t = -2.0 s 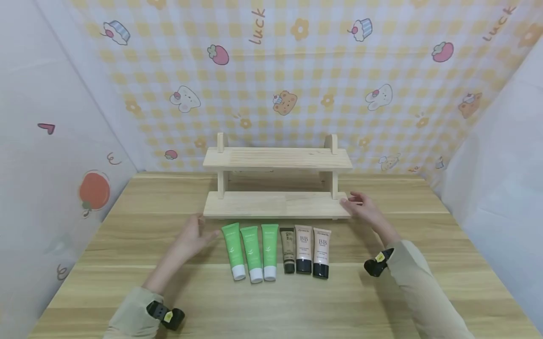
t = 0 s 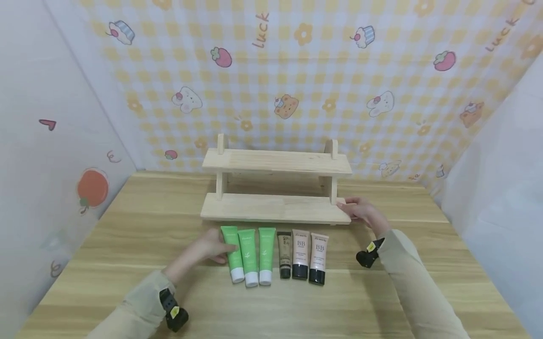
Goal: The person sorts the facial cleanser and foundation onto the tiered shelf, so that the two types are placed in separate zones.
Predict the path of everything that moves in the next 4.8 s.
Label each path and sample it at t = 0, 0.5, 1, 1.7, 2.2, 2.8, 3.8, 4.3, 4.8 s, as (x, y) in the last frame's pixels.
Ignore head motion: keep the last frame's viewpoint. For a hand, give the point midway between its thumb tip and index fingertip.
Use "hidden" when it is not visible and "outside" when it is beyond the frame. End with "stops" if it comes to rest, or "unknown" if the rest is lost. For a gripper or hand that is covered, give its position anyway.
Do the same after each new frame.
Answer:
green cleanser tube with white cap: (232, 252) (230, 254) (230, 254) (250, 248) (259, 239) (269, 226) (288, 208) (291, 195) (296, 183)
left hand: (228, 252) (225, 255) (227, 255) (245, 242) (254, 236) (265, 222) (284, 206) (289, 193) (293, 181)

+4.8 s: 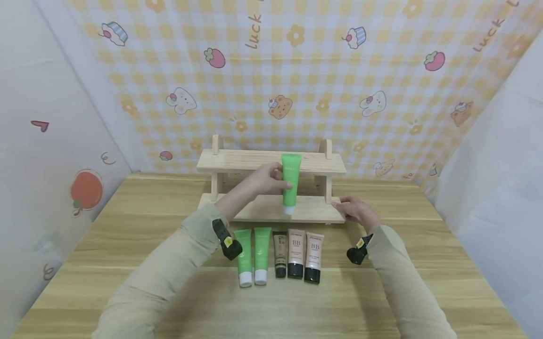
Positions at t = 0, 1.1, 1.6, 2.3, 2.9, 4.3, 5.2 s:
green cleanser tube with white cap: (290, 183) (296, 158) (298, 147) (304, 137) (310, 139) stops
left hand: (287, 180) (293, 156) (295, 144) (302, 134) (308, 136) (290, 154) (276, 170)

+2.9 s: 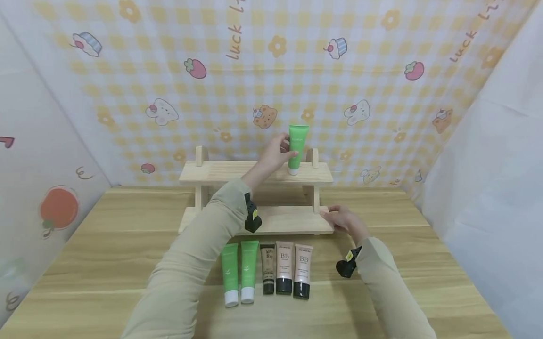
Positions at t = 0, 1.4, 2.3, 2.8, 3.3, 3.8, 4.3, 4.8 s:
left hand: (294, 146) (276, 165) (261, 181) (250, 192) (245, 201) (237, 210) (232, 221) (226, 237)

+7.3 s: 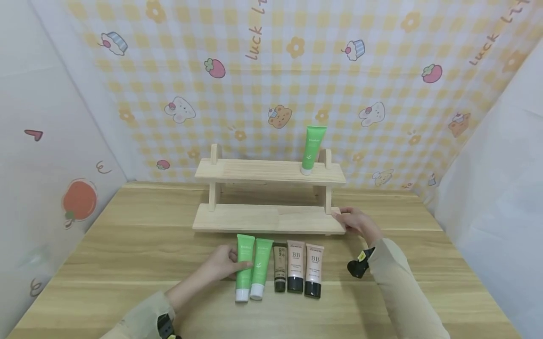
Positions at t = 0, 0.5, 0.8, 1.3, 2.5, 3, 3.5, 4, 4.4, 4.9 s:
green cleanser tube with white cap: (244, 267) (246, 262) (248, 256) (252, 245) (258, 224) (264, 214) (267, 207) (265, 201) (266, 195) (265, 187)
left hand: (243, 266) (245, 258) (247, 252) (250, 241) (256, 219) (262, 209) (264, 202) (263, 195) (263, 189) (263, 182)

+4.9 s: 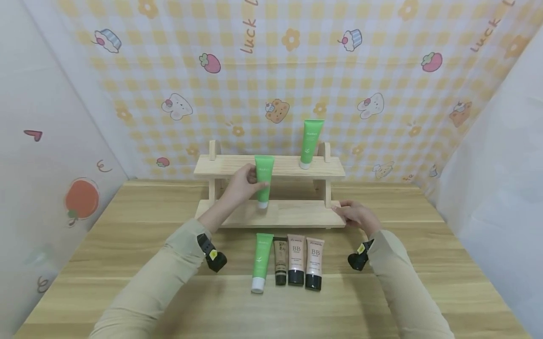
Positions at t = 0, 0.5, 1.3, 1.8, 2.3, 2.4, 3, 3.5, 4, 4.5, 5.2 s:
green cleanser tube with white cap: (264, 182) (265, 171) (271, 152) (269, 143) stops
left hand: (261, 177) (263, 167) (268, 147) (266, 140) (265, 139) (266, 139) (261, 152) (256, 164) (258, 183) (259, 205) (254, 228)

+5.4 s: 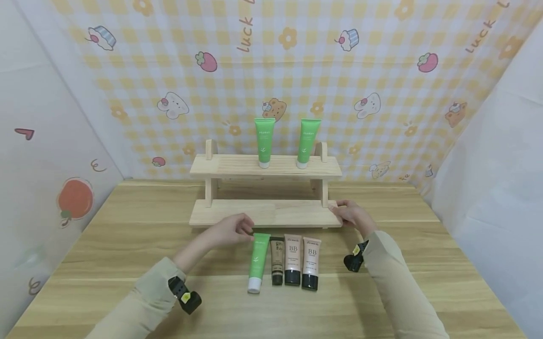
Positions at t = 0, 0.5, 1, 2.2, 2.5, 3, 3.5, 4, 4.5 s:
green cleanser tube with white cap: (258, 263) (258, 263) (258, 263) (261, 262) (258, 261) (255, 257) (252, 253) (248, 244) (245, 233)
left hand: (249, 234) (250, 244) (252, 249) (259, 265) (256, 264) (252, 262) (248, 255) (242, 246) (239, 235)

